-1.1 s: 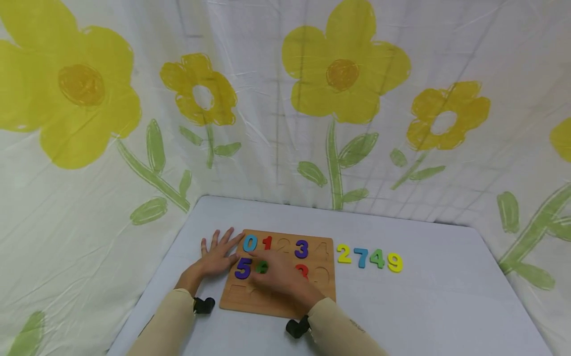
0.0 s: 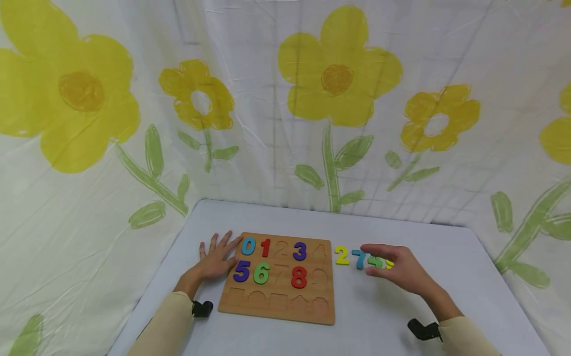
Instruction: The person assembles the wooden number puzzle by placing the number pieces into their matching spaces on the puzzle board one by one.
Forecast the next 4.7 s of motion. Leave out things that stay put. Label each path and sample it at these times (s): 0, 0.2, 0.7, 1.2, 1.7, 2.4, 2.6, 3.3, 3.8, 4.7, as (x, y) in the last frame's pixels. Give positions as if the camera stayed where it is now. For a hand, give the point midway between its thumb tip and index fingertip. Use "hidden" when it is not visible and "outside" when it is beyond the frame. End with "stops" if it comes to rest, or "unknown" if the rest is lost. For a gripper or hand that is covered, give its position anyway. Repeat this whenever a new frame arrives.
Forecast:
yellow number 9 piece: (390, 264) (390, 264) (390, 264) (390, 264) (392, 262) (393, 263) (388, 260) (354, 257) (334, 264) (320, 279)
right hand: (360, 260) (379, 257) (393, 258) (391, 261) (387, 262) (389, 261) (384, 259) (350, 256) (330, 265) (315, 279)

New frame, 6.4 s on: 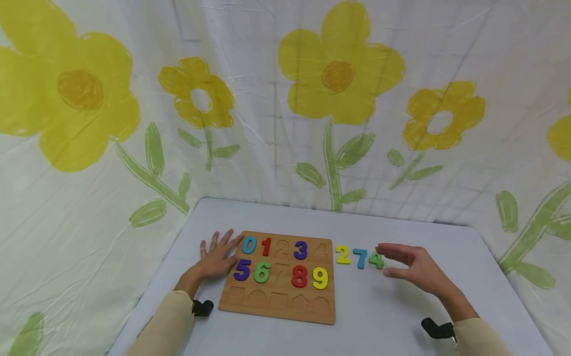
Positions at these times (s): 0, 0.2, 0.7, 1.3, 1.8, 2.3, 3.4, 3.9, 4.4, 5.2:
green number 4 piece: (377, 260) (377, 260) (377, 260) (376, 259) (376, 259) (377, 259) (358, 252) (339, 249) (325, 251) (320, 252)
right hand: (377, 259) (382, 258) (383, 258) (375, 257) (374, 258) (376, 258) (355, 252) (336, 249) (323, 250) (317, 251)

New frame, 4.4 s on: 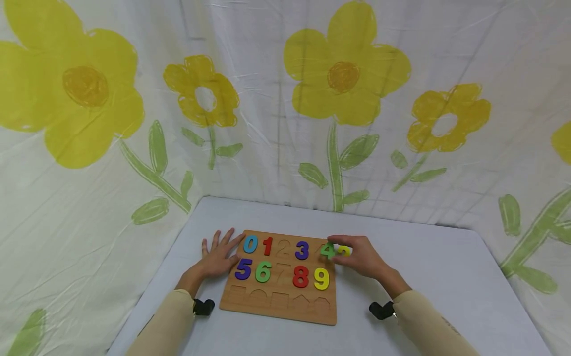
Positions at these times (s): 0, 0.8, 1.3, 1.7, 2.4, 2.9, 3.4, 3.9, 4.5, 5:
right hand: (325, 250) (318, 252) (319, 252) (327, 247) (356, 247) (369, 253) (372, 257) (365, 259) (358, 259) (359, 259)

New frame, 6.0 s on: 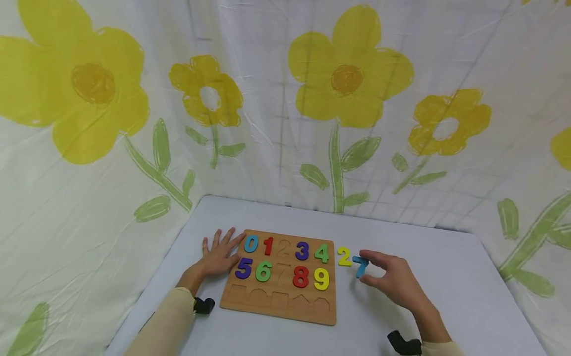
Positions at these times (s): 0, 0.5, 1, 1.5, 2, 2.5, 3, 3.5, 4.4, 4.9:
blue number 7 piece: (361, 266) (343, 271) (320, 263) (298, 263) (286, 267) (282, 271) stops
right hand: (355, 265) (337, 270) (312, 265) (291, 264) (278, 267) (273, 271) (274, 270) (291, 258) (356, 257) (365, 257)

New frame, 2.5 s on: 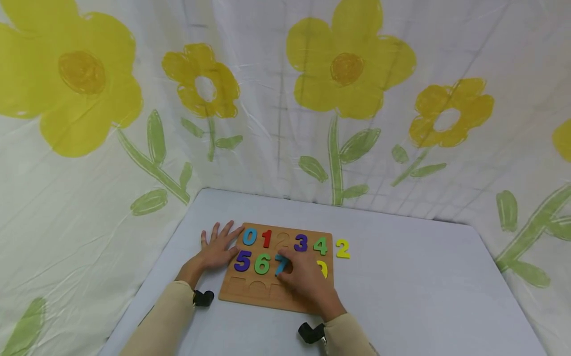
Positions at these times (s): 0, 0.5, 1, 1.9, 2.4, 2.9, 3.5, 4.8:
right hand: (272, 265) (273, 264) (290, 252) (355, 251) (364, 251) (351, 248) (338, 248) (348, 246)

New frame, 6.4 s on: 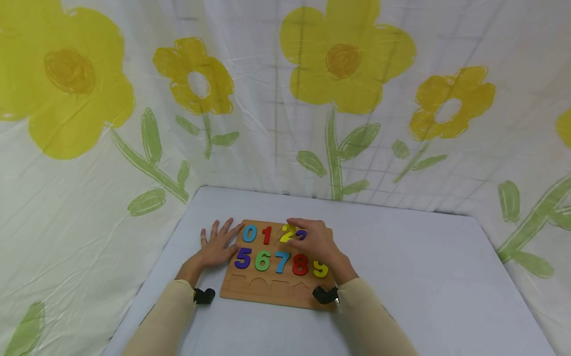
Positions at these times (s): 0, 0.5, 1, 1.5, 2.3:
right hand: (283, 232) (276, 234) (275, 235) (276, 235) (328, 236)

